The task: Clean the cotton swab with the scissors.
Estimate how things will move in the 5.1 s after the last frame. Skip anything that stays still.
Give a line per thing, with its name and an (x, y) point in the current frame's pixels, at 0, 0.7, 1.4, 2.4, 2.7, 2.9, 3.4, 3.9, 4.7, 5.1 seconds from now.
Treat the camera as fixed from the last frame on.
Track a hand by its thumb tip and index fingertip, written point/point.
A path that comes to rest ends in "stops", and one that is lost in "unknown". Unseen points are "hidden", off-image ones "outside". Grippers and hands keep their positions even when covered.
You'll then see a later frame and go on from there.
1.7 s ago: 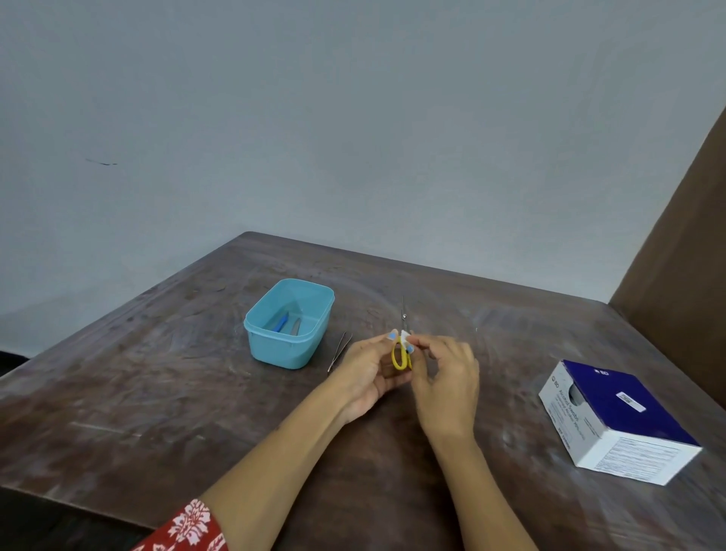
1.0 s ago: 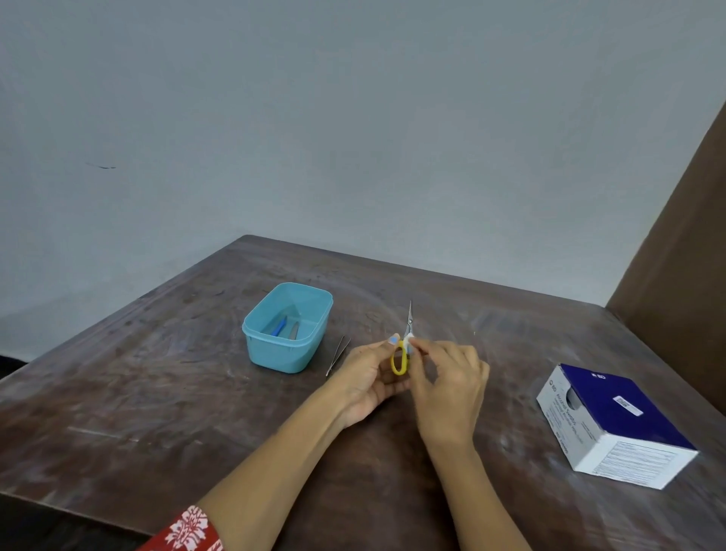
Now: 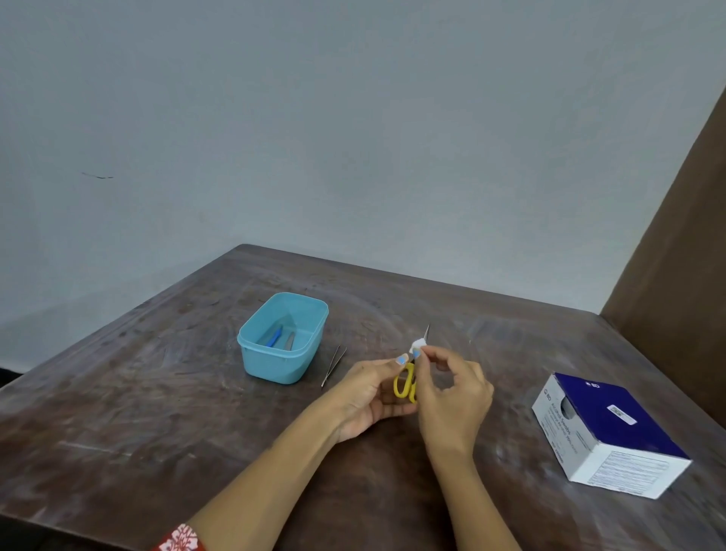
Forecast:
small yellow-handled scissors: (413, 366) (423, 382) (419, 374) (419, 369) (419, 371) (423, 365) (405, 345) (406, 340) (397, 336) (397, 336)
small white cotton swab: (417, 347) (437, 344) (429, 342) (434, 341) (430, 342) (437, 343) (414, 352) stops
left hand: (409, 358)/(427, 367) (422, 370)/(436, 387) (416, 361)/(430, 379) (411, 357)/(429, 375) (411, 358)/(430, 378) (411, 363)/(423, 362) (394, 352)/(403, 344) (391, 351)/(397, 338) (390, 352)/(392, 340) (388, 351)/(391, 339)
right hand: (416, 353)/(419, 349) (440, 349)/(442, 345) (430, 345)/(436, 339) (431, 344)/(429, 344) (430, 346)/(428, 346) (434, 343)/(436, 344) (414, 358)/(413, 347) (422, 357)/(420, 349) (416, 352)/(415, 349) (408, 355)/(407, 353)

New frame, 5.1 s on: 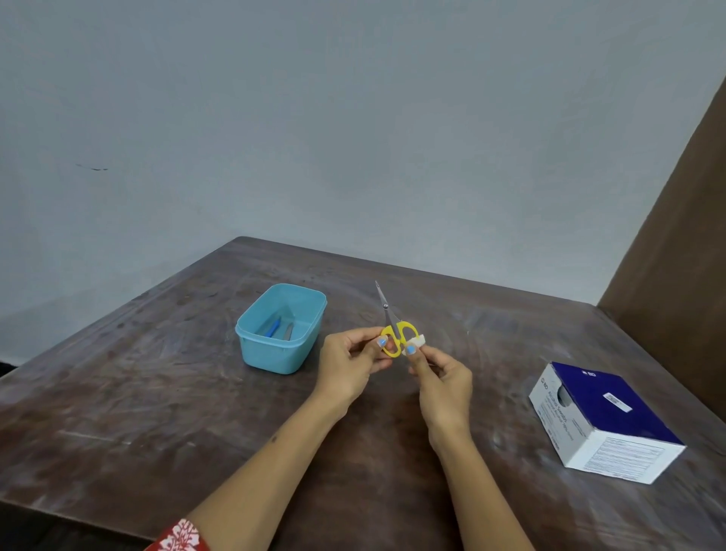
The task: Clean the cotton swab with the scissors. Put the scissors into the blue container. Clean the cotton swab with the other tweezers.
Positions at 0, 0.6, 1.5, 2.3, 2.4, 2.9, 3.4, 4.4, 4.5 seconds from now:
small yellow-handled scissors: (395, 326) (402, 331) (395, 323) (286, 301) (288, 314) (302, 327) (306, 334) stops
metal tweezers: (332, 355) (332, 355) (332, 355) (332, 355) (332, 355) (332, 355) (332, 355) (404, 323) (403, 327)
small white cotton swab: (416, 342) (406, 346) (397, 365) (400, 358) (400, 358) (397, 358) (399, 357) (421, 342) (421, 338)
left hand: (386, 341)/(389, 329) (392, 348)/(396, 337) (382, 339)/(389, 328) (263, 291)/(262, 290) (266, 298)/(268, 297) (286, 320)/(282, 315) (280, 310)/(281, 311) (393, 343)/(399, 327) (398, 348)/(401, 328)
right hand: (406, 345)/(405, 342) (408, 351)/(410, 345) (395, 370)/(399, 374) (398, 364)/(401, 370) (399, 364)/(401, 370) (398, 365)/(400, 368) (399, 360)/(401, 363) (424, 346)/(424, 334) (422, 343)/(422, 331)

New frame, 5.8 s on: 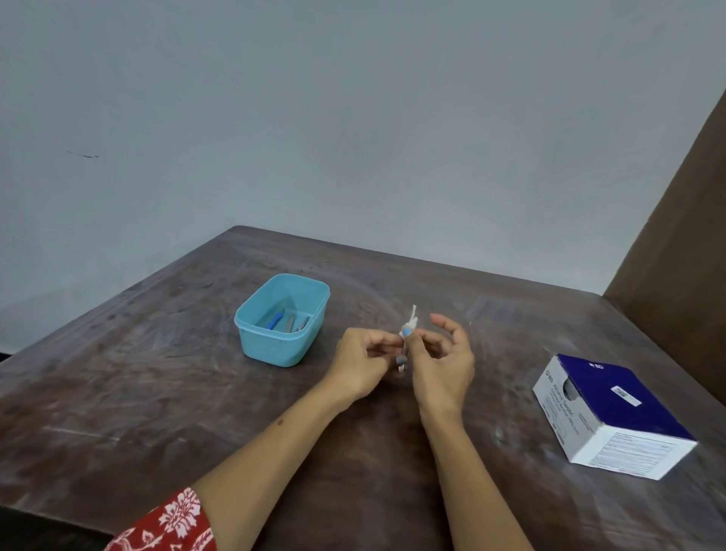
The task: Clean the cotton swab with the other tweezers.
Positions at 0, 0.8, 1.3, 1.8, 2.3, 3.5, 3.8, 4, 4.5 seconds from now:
metal tweezers: (407, 339) (411, 346) (416, 353) (407, 337) (406, 334) (390, 324) stops
small white cotton swab: (410, 326) (416, 323) (424, 322) (411, 324) (408, 325) (392, 334) (385, 347) (391, 335) (385, 343)
left hand: (396, 361)/(408, 342) (402, 366)/(413, 351) (403, 374)/(418, 360) (398, 360)/(408, 341) (396, 357)/(406, 339) (389, 312)/(389, 292) (388, 311)/(394, 293) (391, 315)/(397, 301) (388, 308)/(392, 292)
right hand: (409, 328)/(430, 316) (414, 321)/(414, 326) (423, 319)/(420, 327) (409, 322)/(407, 324) (404, 323)/(403, 326) (385, 340)/(387, 337) (383, 348)/(380, 348) (385, 339)/(385, 336) (383, 346)/(379, 344)

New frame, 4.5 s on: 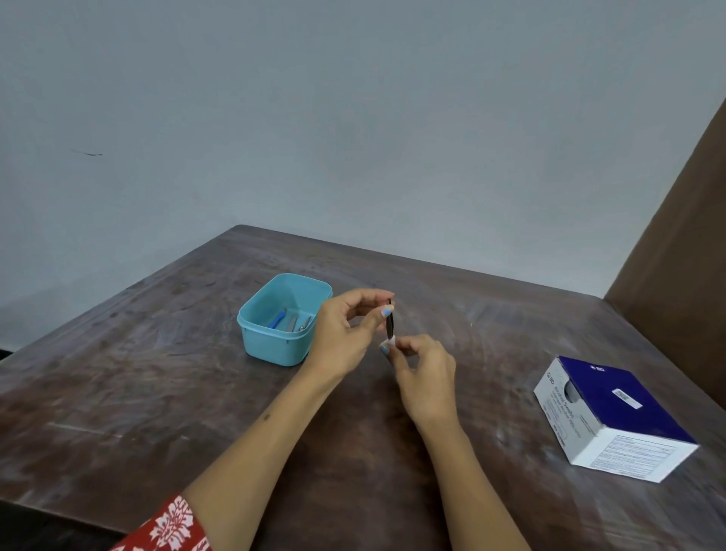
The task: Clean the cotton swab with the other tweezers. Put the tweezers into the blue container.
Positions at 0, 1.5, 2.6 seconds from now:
metal tweezers: (390, 324) (304, 278) hidden
small white cotton swab: (387, 344) (390, 349) outside
left hand: (390, 309)/(394, 293) (315, 269)/(311, 259) outside
right hand: (385, 347)/(381, 345) (387, 346)/(388, 347) outside

